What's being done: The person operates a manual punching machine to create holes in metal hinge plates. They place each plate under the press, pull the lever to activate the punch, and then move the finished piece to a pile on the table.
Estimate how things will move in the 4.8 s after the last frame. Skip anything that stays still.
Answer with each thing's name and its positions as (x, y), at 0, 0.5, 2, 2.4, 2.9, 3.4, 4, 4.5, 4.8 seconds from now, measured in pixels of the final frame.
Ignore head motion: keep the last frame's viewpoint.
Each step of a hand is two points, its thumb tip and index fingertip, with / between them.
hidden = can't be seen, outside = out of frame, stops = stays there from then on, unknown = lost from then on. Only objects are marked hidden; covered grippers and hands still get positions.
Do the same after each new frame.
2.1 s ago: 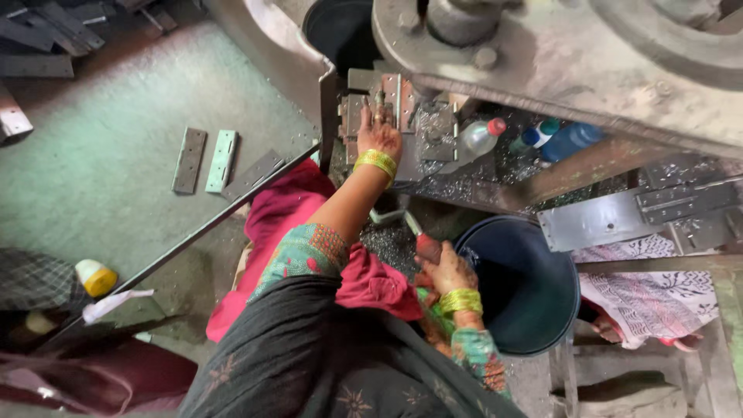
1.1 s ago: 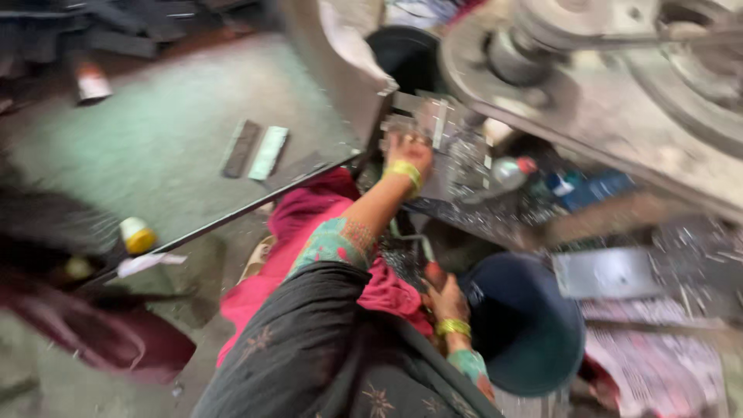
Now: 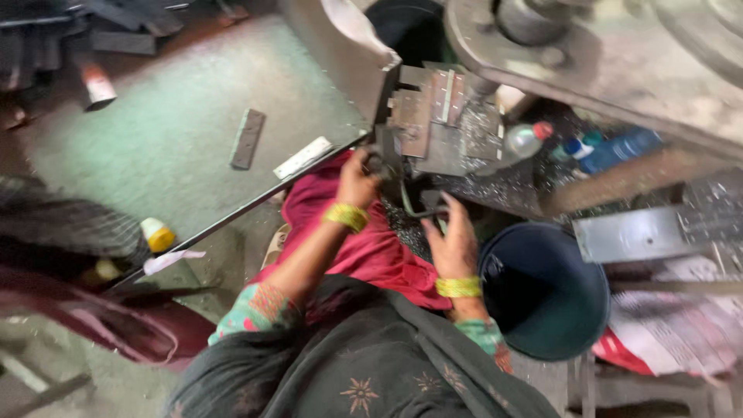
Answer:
press lever with red grip: (446, 223) hidden (448, 248) (457, 241) (455, 242) (455, 240) stops
dark grey steel hinge: (383, 154) (446, 214) (444, 115) (445, 108) (445, 96) (443, 111) (445, 138) (445, 132) (439, 161)
left hand: (382, 172)/(378, 150) (430, 217)/(436, 203) (437, 153)/(430, 141) (437, 139)/(431, 128) (432, 121)/(429, 97) (431, 151)/(425, 143) (433, 169)/(437, 142) (441, 158)/(438, 148) (437, 175)/(433, 162)
right hand: (426, 224)/(446, 195) (441, 238)/(449, 218) (440, 257)/(464, 246) (448, 254)/(468, 249) (446, 255)/(466, 250) (449, 252)/(467, 245) (450, 243)/(469, 235) (449, 245)/(467, 236) (445, 247)/(465, 233)

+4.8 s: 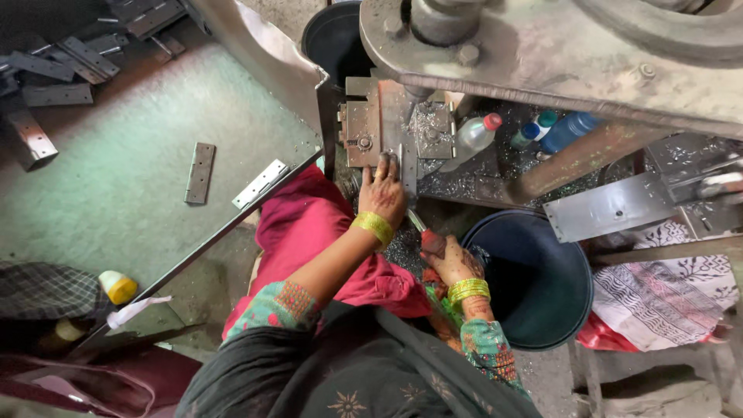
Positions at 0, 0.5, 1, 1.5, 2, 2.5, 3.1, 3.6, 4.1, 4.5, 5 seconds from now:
dark grey steel hinge: (401, 170) (397, 140) (396, 128) (397, 130) (395, 129) (397, 118) (392, 105) (394, 97) stops
shiny silver steel hinge: (260, 183) (260, 183) (260, 183) (260, 183) (260, 183) (260, 183) (260, 183) (260, 183) (266, 191) (267, 182) (391, 158)
left hand: (404, 184)/(399, 171) (397, 161)/(395, 140) (393, 167)/(391, 144) (394, 167)/(391, 166) (397, 158)/(387, 145) (395, 155)/(389, 149) (392, 133)/(390, 111) (325, 169)/(331, 147) (275, 193)/(259, 179) (261, 188)/(255, 178) (406, 188)/(404, 182)
right hand: (423, 255)/(443, 237) (412, 262)/(435, 249) (418, 260)/(442, 248) (417, 262)/(440, 254) (419, 262)/(441, 255) (423, 258)/(443, 252) (417, 262)/(441, 250) (425, 258)/(446, 247) (430, 256)/(451, 246) (424, 256)/(445, 248) (421, 261)/(444, 253)

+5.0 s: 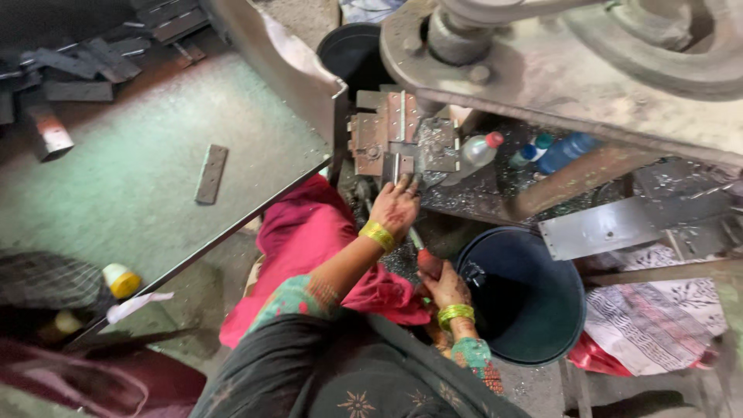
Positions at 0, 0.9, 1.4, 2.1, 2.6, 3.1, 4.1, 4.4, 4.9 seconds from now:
shiny silver steel hinge: (397, 171) (404, 158) (404, 153) (402, 141) (403, 127) (399, 122) (408, 151) (401, 175) (402, 160)
left hand: (409, 201)/(408, 195) (402, 178)/(403, 158) (400, 178)/(400, 164) (400, 168)/(396, 161) (397, 165)/(393, 168) (397, 139)/(394, 123) (402, 166)/(398, 156) (404, 194)/(396, 174) (399, 181)/(394, 166)

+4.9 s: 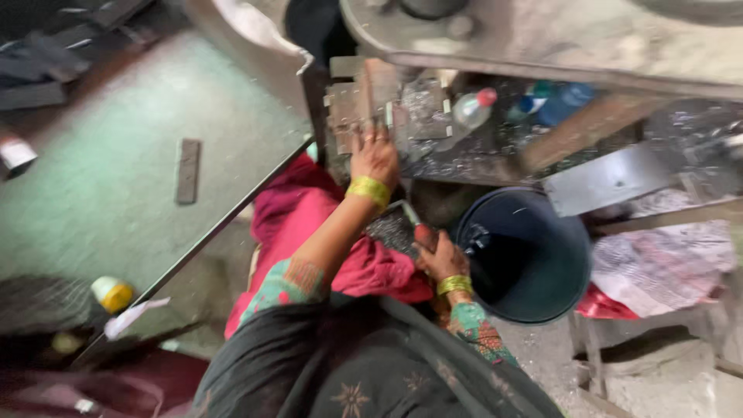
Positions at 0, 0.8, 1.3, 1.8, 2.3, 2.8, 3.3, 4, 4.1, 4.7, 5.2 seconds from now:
press lever with red grip: (424, 237) (431, 229) (425, 235) (424, 237) (425, 235) (427, 234) (431, 227) (431, 226) (431, 227) (434, 223) (433, 229)
shiny silver steel hinge: (390, 129) (389, 128) (391, 125) (389, 128) (390, 132) (389, 131) (388, 130) (388, 129) (388, 129) (387, 114) (387, 95)
left hand: (391, 151)/(384, 135) (394, 159)/(387, 141) (393, 154)/(386, 133) (392, 162)/(384, 142) (390, 160)/(386, 134) (389, 160)/(383, 134) (390, 157)/(384, 132) (386, 151)/(384, 132) (386, 150)/(385, 132) (391, 145)/(382, 136) (386, 126)/(380, 116)
right hand: (413, 249)/(437, 243) (423, 241)/(442, 237) (416, 246)/(439, 237) (413, 248)/(435, 238) (415, 247)/(438, 234) (417, 243)/(436, 237) (424, 240)/(440, 237) (421, 238)/(441, 234) (423, 238)/(442, 235) (428, 242)/(449, 234) (424, 241)/(447, 228)

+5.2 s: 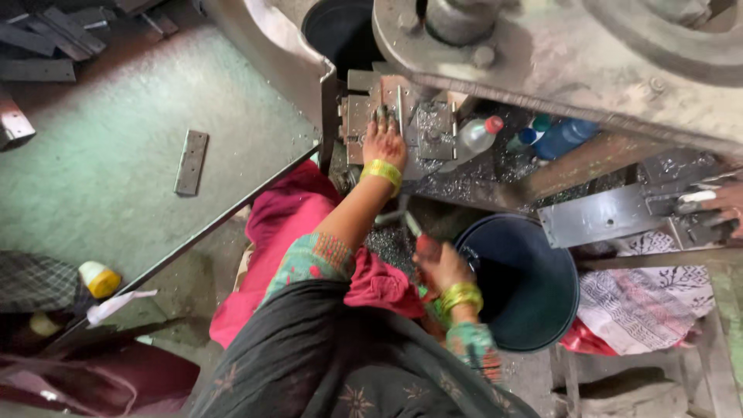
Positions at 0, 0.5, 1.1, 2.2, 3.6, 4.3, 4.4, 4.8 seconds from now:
press lever with red grip: (427, 247) (420, 259) (441, 241) hidden (431, 240) (423, 252) (431, 244) (428, 250)
shiny silver steel hinge: (399, 113) (390, 97) (396, 91) (396, 91) (396, 91) hidden hidden hidden
brownish steel hinge: (192, 163) (192, 163) (193, 150) (403, 204) (400, 124) (399, 125) (399, 118) (401, 110)
left hand: (393, 142)/(387, 132) (402, 119)/(394, 103) (210, 152)/(211, 152) (398, 223)/(399, 207) (397, 160)/(391, 161) (403, 157)/(396, 166) (406, 155)/(395, 164) (401, 141)/(398, 135)
right hand: (418, 259)/(441, 249) (410, 261)/(435, 253) (430, 250)/(448, 248) (401, 231)/(408, 204) (420, 258)/(442, 248) (411, 260)/(436, 243) (421, 259)/(444, 246) (416, 260)/(442, 241)

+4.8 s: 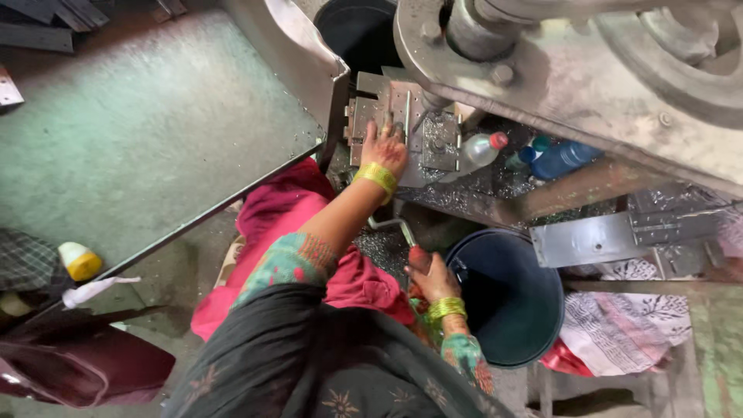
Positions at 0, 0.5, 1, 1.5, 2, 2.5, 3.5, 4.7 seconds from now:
brownish steel hinge: (405, 117) (404, 105) (411, 146) (426, 172) (408, 173) (405, 161) (404, 141) (406, 102)
left hand: (401, 148)/(398, 142) (393, 139)/(394, 119) (431, 161)/(438, 144) (409, 188)/(429, 173) (407, 199)/(410, 181) (411, 194)/(410, 179) (401, 169)/(397, 160) (404, 135)/(399, 116)

